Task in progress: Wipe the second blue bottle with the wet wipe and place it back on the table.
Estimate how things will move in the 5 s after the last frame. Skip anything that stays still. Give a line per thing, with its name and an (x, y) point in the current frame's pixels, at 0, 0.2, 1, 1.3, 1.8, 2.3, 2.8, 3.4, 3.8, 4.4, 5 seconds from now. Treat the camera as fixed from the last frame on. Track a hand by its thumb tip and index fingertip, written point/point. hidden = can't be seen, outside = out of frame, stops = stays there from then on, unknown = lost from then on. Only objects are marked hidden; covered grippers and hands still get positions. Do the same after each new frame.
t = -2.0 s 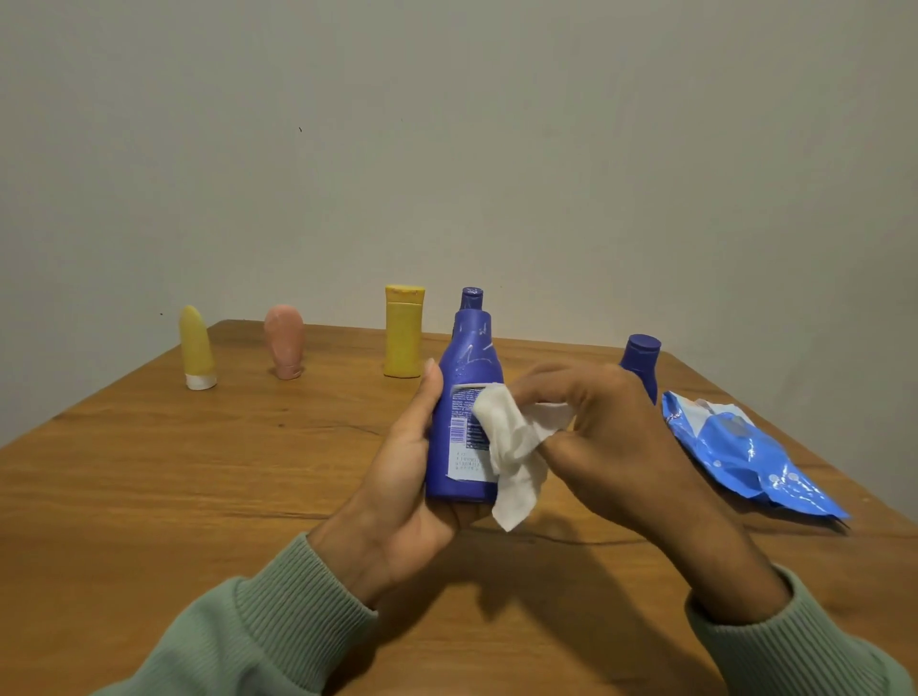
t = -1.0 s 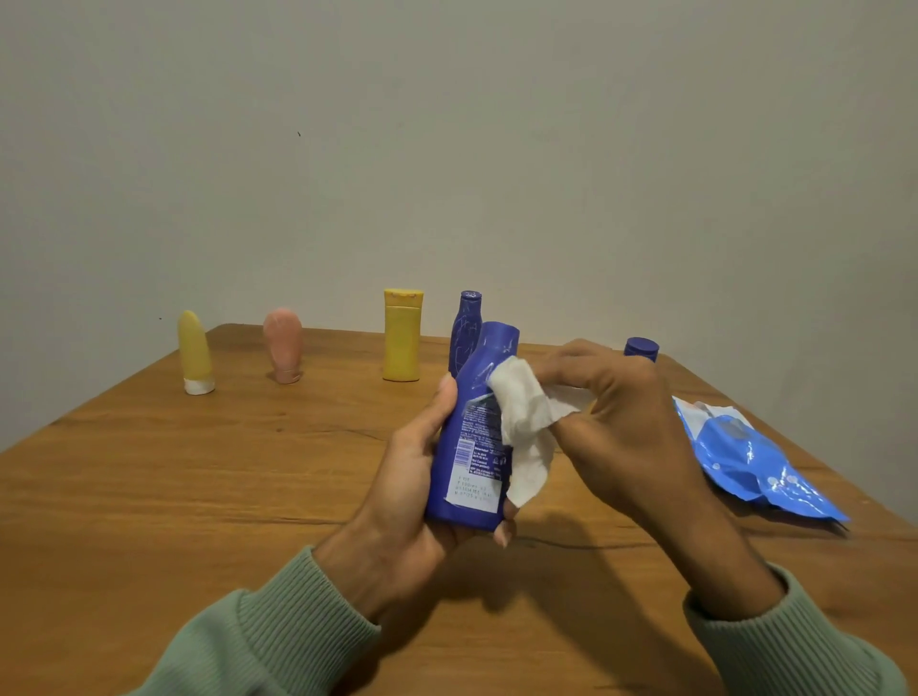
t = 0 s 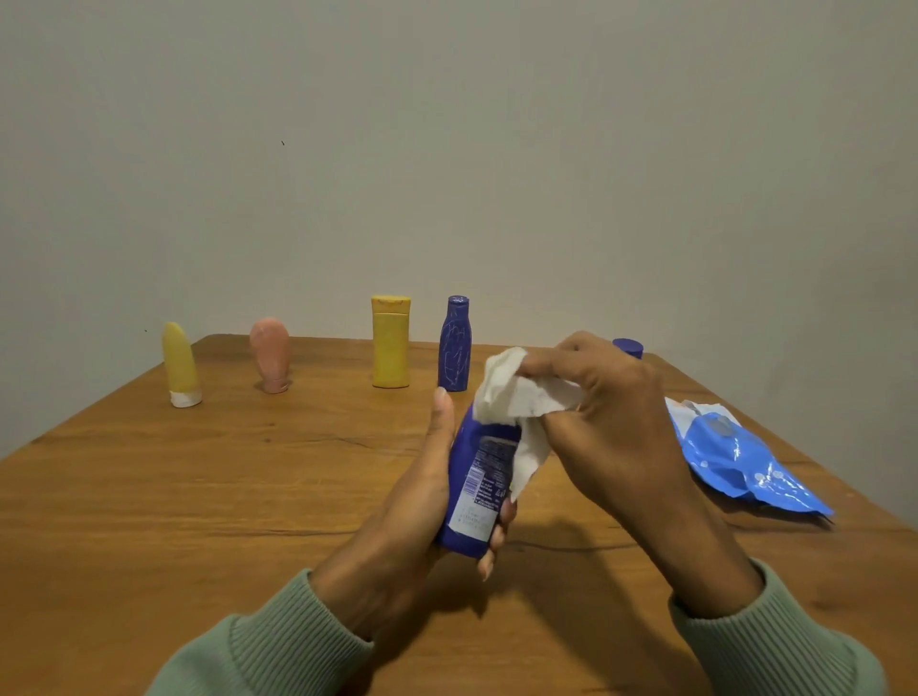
blue bottle with white label: (485, 456) (481, 462) (482, 491) (508, 464) (497, 455) (481, 447) (477, 446) (492, 435) (470, 404) (454, 399) (439, 401)
white wet wipe: (516, 402) (491, 429) (499, 443) (536, 399) (539, 387) (538, 394) (539, 403) (582, 369) (537, 397) (558, 371) (494, 395)
left hand: (454, 392)/(534, 475) (439, 390)/(533, 473) (466, 402)/(530, 468) (511, 422)/(531, 476) (471, 401)/(538, 478) (446, 378)/(549, 442) (460, 380)/(548, 451) (475, 388)/(540, 447) (476, 395)/(500, 443) (481, 441)/(482, 409) (465, 429)/(477, 381)
right hand: (530, 401)/(514, 364) (503, 426)/(470, 390) (481, 441)/(450, 408) (548, 393)/(522, 360) (558, 385)/(527, 352) (542, 391)/(519, 360) (535, 397)/(520, 369) (591, 343)/(557, 321) (532, 390)/(507, 353) (553, 349)/(544, 319) (507, 389)/(498, 353)

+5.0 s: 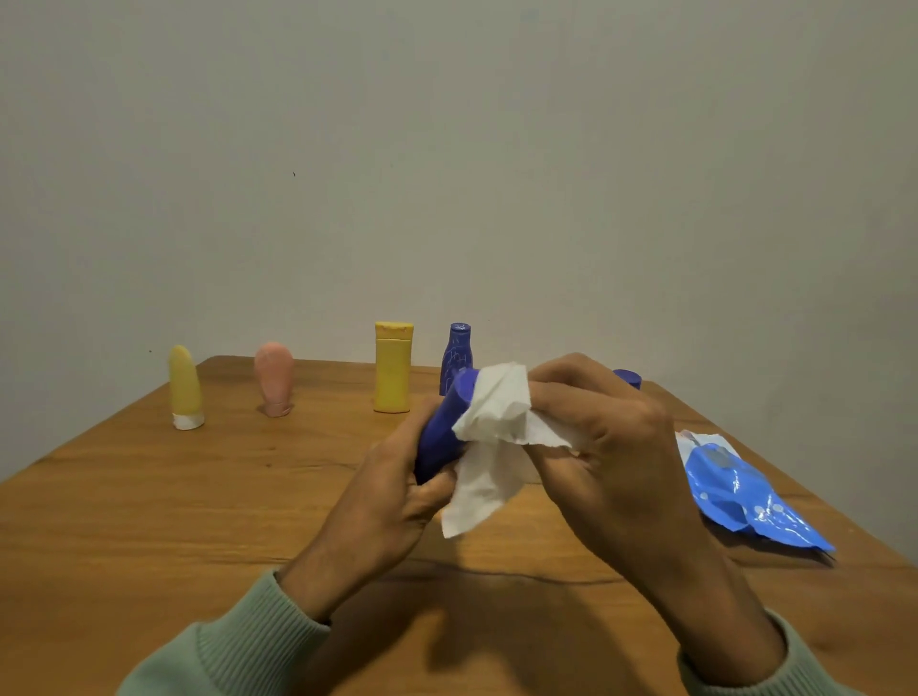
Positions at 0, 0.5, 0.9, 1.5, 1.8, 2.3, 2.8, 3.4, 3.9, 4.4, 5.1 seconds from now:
blue bottle with white label: (442, 431) (440, 442) (444, 445) (450, 449) (448, 444) (453, 445) (459, 448) (412, 424) (405, 431) (404, 430) (415, 432)
white wet wipe: (496, 428) (500, 421) (501, 429) (500, 419) (502, 421) (491, 400) (512, 411) (516, 425) (463, 455) (427, 489) (426, 506)
left hand: (467, 459)/(479, 412) (478, 456)/(486, 432) (469, 469)/(482, 452) (481, 465)/(484, 446) (476, 466)/(484, 442) (477, 462)/(482, 446) (481, 471)/(492, 440) (400, 384)/(443, 405) (420, 398)/(454, 415) (409, 386)/(456, 433) (417, 400)/(454, 428)
right hand: (508, 422)/(500, 386) (498, 433)/(495, 382) (492, 436)/(501, 395) (494, 439)/(494, 393) (497, 438)/(500, 394) (496, 445)/(484, 393) (514, 430)/(498, 392) (522, 413)/(502, 378) (480, 448)/(467, 402) (428, 481)/(430, 424) (427, 497)/(421, 443)

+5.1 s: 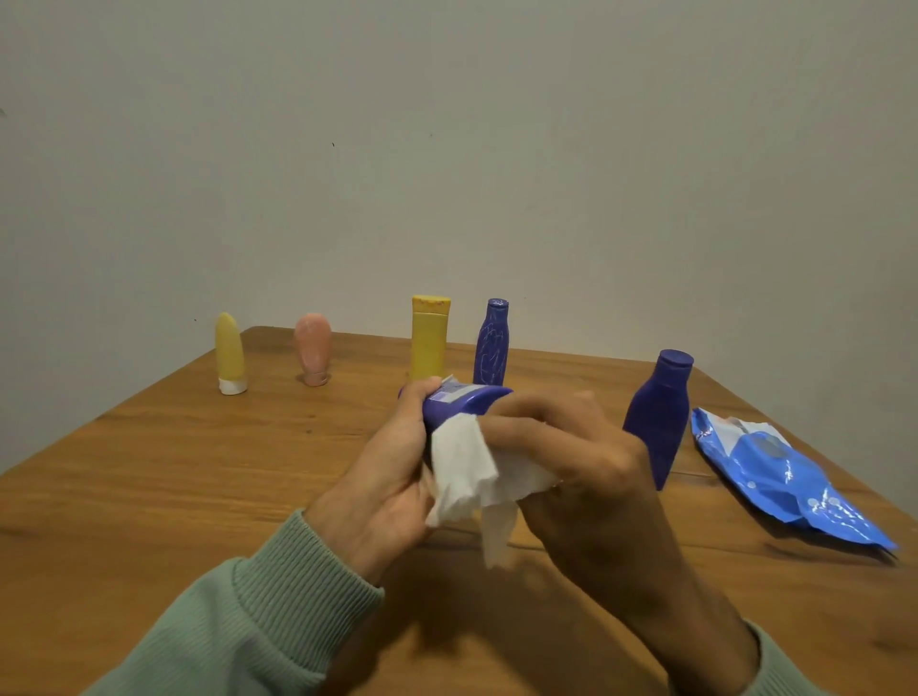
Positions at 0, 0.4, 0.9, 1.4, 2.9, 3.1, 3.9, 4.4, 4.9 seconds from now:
blue bottle with white label: (458, 403) (464, 405) (454, 411) (453, 405) (447, 409) (451, 393) (481, 399) (511, 391) (537, 440)
white wet wipe: (475, 475) (472, 480) (519, 434) (491, 465) (563, 408) (523, 445) (537, 454) (501, 469) (563, 393)
left hand: (461, 371)/(497, 402) (467, 373)/(500, 408) (466, 378)/(495, 397) (460, 380)/(495, 403) (428, 364)/(462, 391) (448, 366)/(478, 387) (503, 376)/(500, 375) (456, 361)/(549, 394) (488, 396)/(566, 437)
right hand: (477, 466)/(471, 412) (477, 465)/(483, 417) (527, 427)/(507, 389) (502, 456)/(480, 416) (571, 398)/(557, 360) (522, 436)/(501, 396) (548, 438)/(526, 409) (495, 457)/(488, 414) (573, 389)/(564, 372)

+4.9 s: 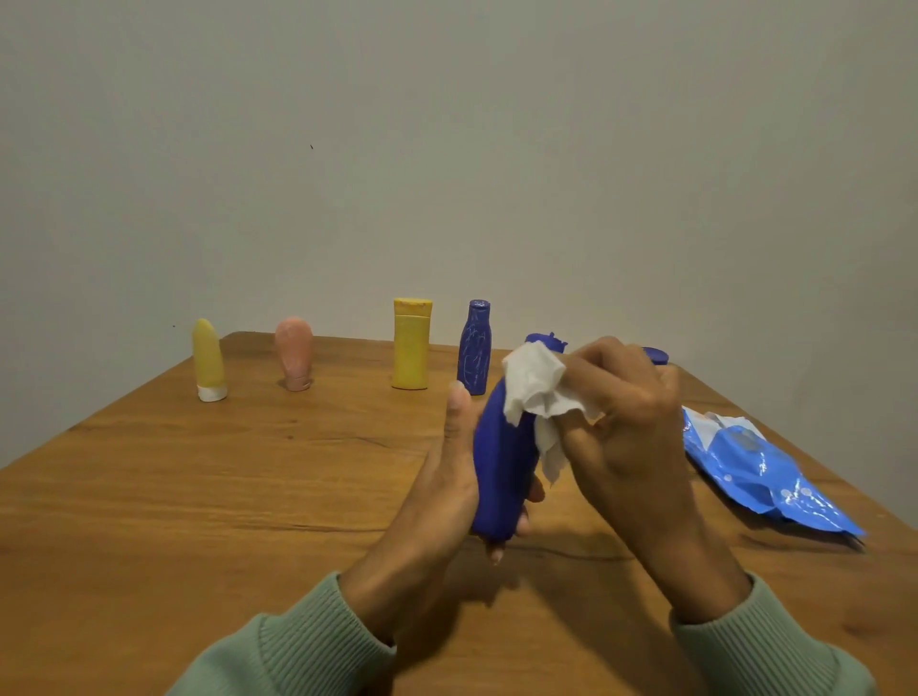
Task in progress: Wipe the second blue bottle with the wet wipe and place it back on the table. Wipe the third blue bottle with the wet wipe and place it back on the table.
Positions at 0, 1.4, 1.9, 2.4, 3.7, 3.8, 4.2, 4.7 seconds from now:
blue bottle with white label: (509, 439) (545, 380) (554, 401) (553, 402) (551, 391) stops
white wet wipe: (538, 392) (560, 459) (566, 469) (567, 474) (437, 427) (436, 421) (448, 415) (449, 398)
left hand: (463, 396)/(543, 435) (552, 401)/(549, 376) (559, 426)/(560, 400) (555, 428)/(558, 400) unknown
right hand: (547, 388)/(539, 371) (562, 443)/(546, 427) (570, 453)/(553, 436) (567, 460)/(550, 442) (448, 414)/(431, 396) (449, 408)/(432, 390) (455, 408)/(442, 379) (458, 393)/(450, 367)

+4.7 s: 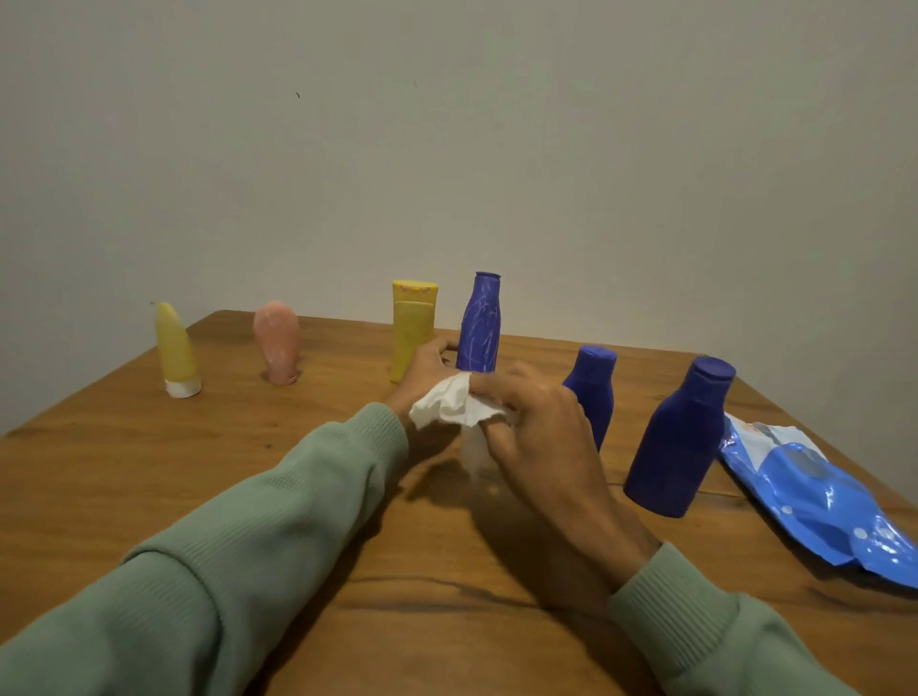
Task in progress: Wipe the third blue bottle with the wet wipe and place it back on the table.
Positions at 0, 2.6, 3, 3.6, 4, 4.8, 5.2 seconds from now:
blue bottle with dark rim: (479, 330) (552, 457) (513, 447) (508, 443) (506, 446) (535, 470) (544, 482)
white wet wipe: (458, 409) (562, 469) (519, 528) (508, 516) (505, 498) (513, 407) (524, 414)
left hand: (486, 379)/(473, 355) (507, 461)/(577, 461) (485, 456)/(582, 477) (472, 452)/(545, 470) (473, 457)/(532, 469) (510, 473)/(540, 472) (523, 491)/(550, 473)
right hand: (469, 404)/(459, 370) (588, 456)/(548, 408) (537, 514)/(503, 465) (532, 512)/(497, 473) (521, 496)/(505, 445) (560, 453)/(533, 386) (571, 461)/(545, 389)

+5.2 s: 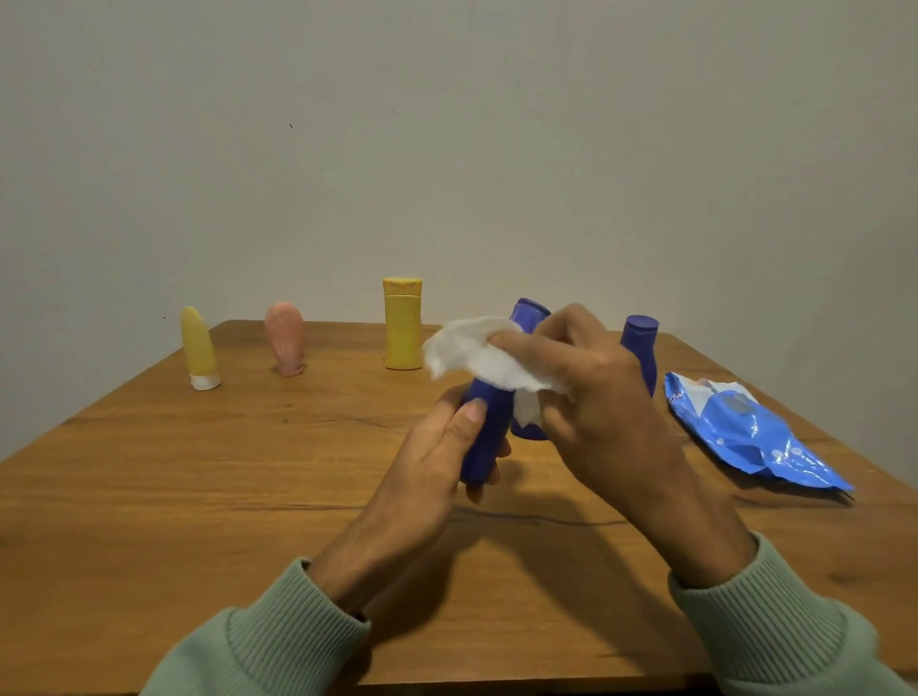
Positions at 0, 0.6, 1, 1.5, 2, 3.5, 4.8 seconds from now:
blue bottle with dark rim: (498, 396) (512, 394) (493, 389) (476, 384) (473, 383) (468, 361) (502, 397)
white wet wipe: (485, 356) (527, 329) (515, 325) (499, 355) (490, 370) (459, 417) (521, 337)
left hand: (484, 405)/(508, 402) (499, 401)/(520, 403) (468, 385)/(511, 397) (451, 387)/(514, 402) (447, 385)/(504, 394) (465, 394)/(483, 376) (479, 390)/(513, 404)
right hand: (522, 389)/(498, 335) (566, 361)/(546, 307) (572, 351)/(531, 290) (550, 361)/(501, 314) (550, 376)/(497, 329) (492, 431)/(457, 395) (574, 353)/(543, 302)

